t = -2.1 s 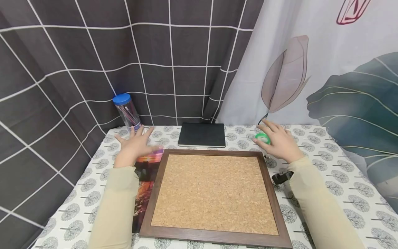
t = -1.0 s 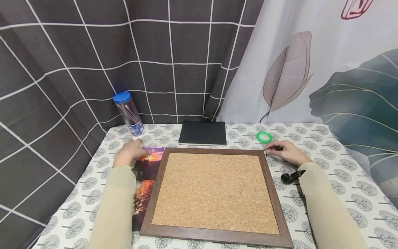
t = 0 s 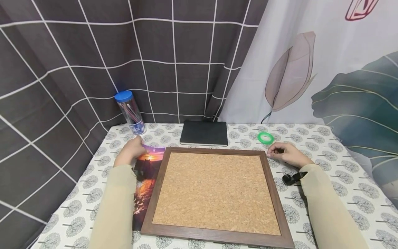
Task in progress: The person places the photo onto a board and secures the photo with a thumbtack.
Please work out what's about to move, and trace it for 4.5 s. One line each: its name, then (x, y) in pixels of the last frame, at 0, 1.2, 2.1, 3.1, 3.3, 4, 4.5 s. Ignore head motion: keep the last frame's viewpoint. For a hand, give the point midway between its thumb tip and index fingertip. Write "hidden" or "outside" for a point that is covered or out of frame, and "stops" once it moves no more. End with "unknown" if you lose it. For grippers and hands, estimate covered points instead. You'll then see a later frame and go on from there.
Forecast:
sunset horse photo: (148, 162) (145, 152) (149, 144) (180, 168) (180, 171) (184, 174) (186, 176)
small metal thumbtack: (268, 153) (268, 148) (268, 148) (268, 147) (268, 148) (267, 147) (266, 144)
left hand: (145, 149) (141, 133) (144, 125) (178, 151) (178, 154) (182, 156) (182, 159)
right hand: (271, 155) (271, 150) (271, 150) (271, 150) (271, 150) (271, 149) (270, 145)

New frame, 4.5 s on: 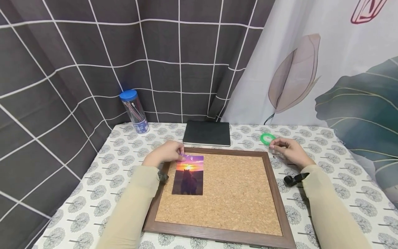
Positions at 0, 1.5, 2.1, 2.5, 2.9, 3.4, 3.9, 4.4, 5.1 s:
small metal thumbtack: (269, 145) (191, 157) stops
right hand: (273, 146) (194, 159) (193, 161) (193, 160) stops

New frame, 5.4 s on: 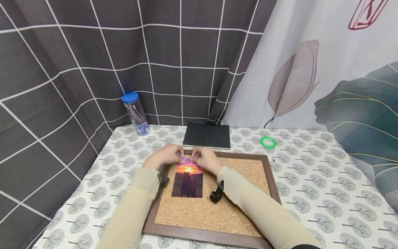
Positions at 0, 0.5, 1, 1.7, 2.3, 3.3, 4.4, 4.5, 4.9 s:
autumn forest stream photo: hidden hidden (143, 203) (143, 203) (137, 204) (134, 191) (221, 163) (225, 165) (230, 172)
left hand: (184, 161) (182, 161) (177, 156) (138, 183) (138, 188) (131, 169) (209, 147) (214, 149) (221, 156)
right hand: (194, 159) (194, 160) (194, 160) (194, 160) (194, 160) (194, 160) (249, 137) (256, 139) (272, 148)

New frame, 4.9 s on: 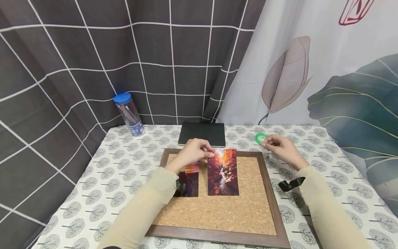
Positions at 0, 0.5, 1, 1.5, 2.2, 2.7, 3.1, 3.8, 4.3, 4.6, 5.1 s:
autumn forest stream photo: (223, 172) (220, 177) (220, 179) stops
small metal thumbtack: (269, 157) (269, 157) (268, 157) (268, 156) (261, 145) (223, 151) (216, 161) stops
left hand: (215, 155) (214, 162) (211, 164) stops
right hand: (266, 145) (273, 155) (272, 158) (272, 156) (265, 145) (227, 151) (220, 162) stops

